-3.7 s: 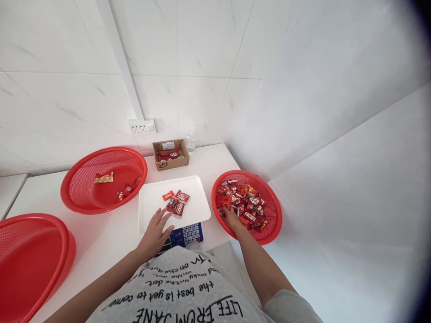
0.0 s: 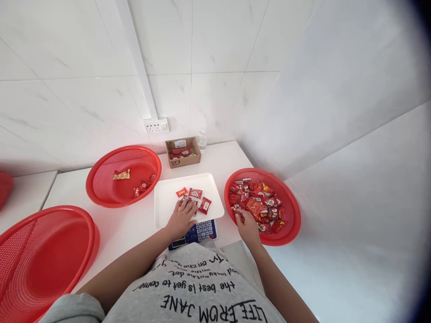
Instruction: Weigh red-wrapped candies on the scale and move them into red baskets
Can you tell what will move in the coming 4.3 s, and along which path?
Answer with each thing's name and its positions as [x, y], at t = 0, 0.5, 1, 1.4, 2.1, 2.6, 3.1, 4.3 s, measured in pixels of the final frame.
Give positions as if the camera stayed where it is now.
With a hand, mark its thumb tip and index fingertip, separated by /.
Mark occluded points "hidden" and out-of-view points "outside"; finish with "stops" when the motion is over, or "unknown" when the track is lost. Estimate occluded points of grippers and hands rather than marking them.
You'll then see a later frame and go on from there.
red plastic mesh basket: [44, 260] [44, 260] [44, 260] [44, 260] [44, 260] [44, 260] [44, 260] [73, 189]
red candy with white lettering: [194, 204] [189, 213] [172, 219] [175, 219] [171, 216] [173, 212] [174, 208] [174, 208]
red candy with white label: [205, 205] [205, 205] [194, 207] [189, 210] stops
left hand: [196, 221]/[199, 207] [188, 224]/[194, 219] [172, 221]/[175, 218] [177, 220]/[179, 217] [172, 214]/[172, 210] [184, 215]/[180, 199] [137, 195]/[122, 186] [70, 227]/[87, 210]
right hand: [237, 214]/[234, 210] [221, 213]/[217, 207] [195, 207]/[194, 195] [188, 209]/[189, 195] [213, 204]/[210, 197] [250, 216]/[250, 210] [242, 220]/[239, 215] [242, 220]/[239, 217]

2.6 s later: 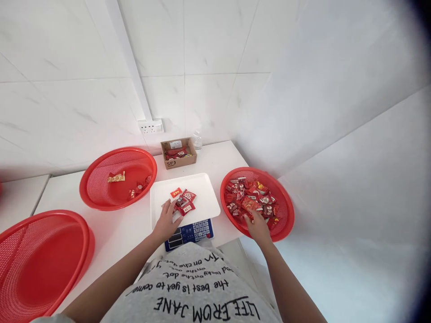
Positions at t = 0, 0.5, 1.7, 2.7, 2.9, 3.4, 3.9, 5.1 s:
red plastic mesh basket: [40, 265] [40, 265] [67, 193] [116, 180] stops
red candy with white lettering: [170, 213] [171, 209] [171, 209] hidden hidden [170, 210] [118, 189] [118, 189]
red candy with white label: [187, 207] [187, 207] [187, 207] [187, 207] [188, 206] [121, 197] stops
left hand: [181, 215]/[177, 200] [133, 197]/[117, 188] [64, 231]/[82, 214] [186, 215]/[183, 197] [188, 214]/[186, 203] [183, 212]/[174, 209] [172, 192]/[166, 178] [150, 193]/[145, 187]
right hand: [246, 214]/[246, 209] [238, 218]/[236, 214] stops

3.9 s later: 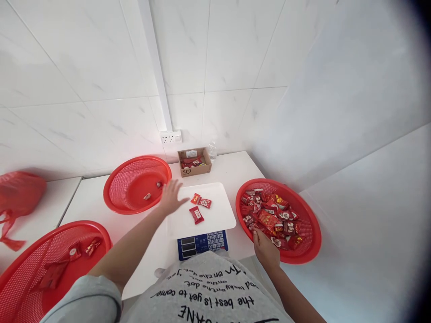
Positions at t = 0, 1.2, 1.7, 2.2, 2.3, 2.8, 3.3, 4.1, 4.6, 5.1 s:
red and yellow snack packet: hidden hidden hidden hidden hidden hidden [293, 237] [222, 217] [220, 221] [193, 215]
left hand: [187, 198]/[182, 185] [167, 198]/[163, 192] [181, 209]/[178, 201] [186, 213]/[183, 206] [186, 214]/[183, 207] [189, 215]/[187, 208] [190, 218]/[188, 210] [225, 218]/[222, 216] [217, 223]/[213, 218] [188, 216]/[182, 201]

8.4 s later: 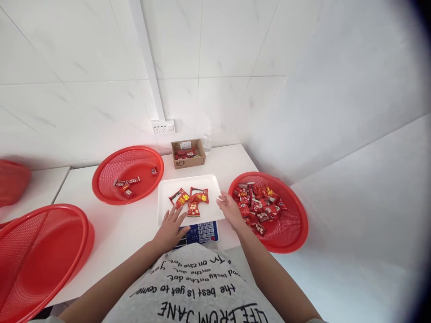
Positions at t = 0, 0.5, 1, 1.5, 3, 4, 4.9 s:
left hand: [188, 227]/[188, 213] [199, 214]/[201, 199] [197, 216]/[198, 201] [181, 223]/[182, 209] [190, 226]/[192, 212] [181, 205]/[180, 195] [194, 213]/[191, 194]
right hand: [218, 199]/[220, 192] [254, 221]/[256, 213] unknown

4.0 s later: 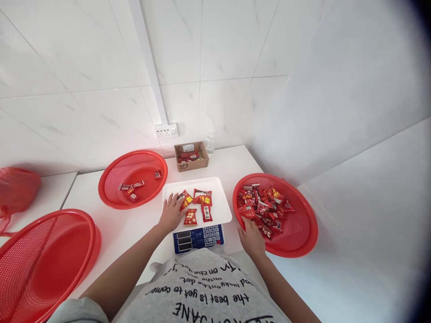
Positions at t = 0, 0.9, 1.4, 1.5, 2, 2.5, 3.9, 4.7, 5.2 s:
red and yellow snack packet: [203, 197] [203, 197] [203, 197] [204, 196] [185, 207] [175, 217] [179, 220] [176, 228] [218, 226]
left hand: [186, 208]/[184, 198] [199, 216]/[196, 198] [201, 204]/[204, 193] [198, 201]/[204, 192] [184, 208]/[189, 203] [176, 213]/[181, 213] [182, 215]/[188, 215] [180, 224]/[183, 220] [209, 226]/[208, 213]
right hand: [240, 226]/[242, 217] [241, 227]/[242, 217] [241, 226]/[242, 217] [241, 227]/[242, 217] [248, 219]/[248, 214] [254, 229]/[256, 224] unknown

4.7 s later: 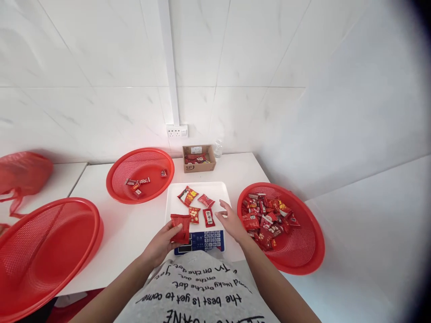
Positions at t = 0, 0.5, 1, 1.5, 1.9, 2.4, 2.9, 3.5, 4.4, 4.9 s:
red plastic mesh basket: [47, 254] [47, 254] [47, 254] [47, 254] [47, 254] [47, 254] [47, 254] [23, 236] [139, 181] [138, 181]
red plastic mesh basket: [140, 175] [140, 175] [140, 175] [140, 175] [140, 175] [140, 175] [137, 179] [120, 204] [53, 246] [53, 246]
red and yellow snack packet: [180, 228] [221, 231] [272, 224] stops
left hand: [184, 224]/[186, 221] [213, 230]/[213, 217] [206, 215]/[200, 197] [210, 219]/[209, 205] [207, 215]/[206, 200] [132, 194]/[117, 190] [118, 196]/[90, 199] [84, 210]/[75, 204] [118, 207]/[130, 197] [195, 217]/[195, 205]
right hand: [214, 211]/[217, 201] [225, 223]/[218, 221] [271, 231]/[283, 229] [257, 235]/[262, 227] [257, 236]/[260, 229] stops

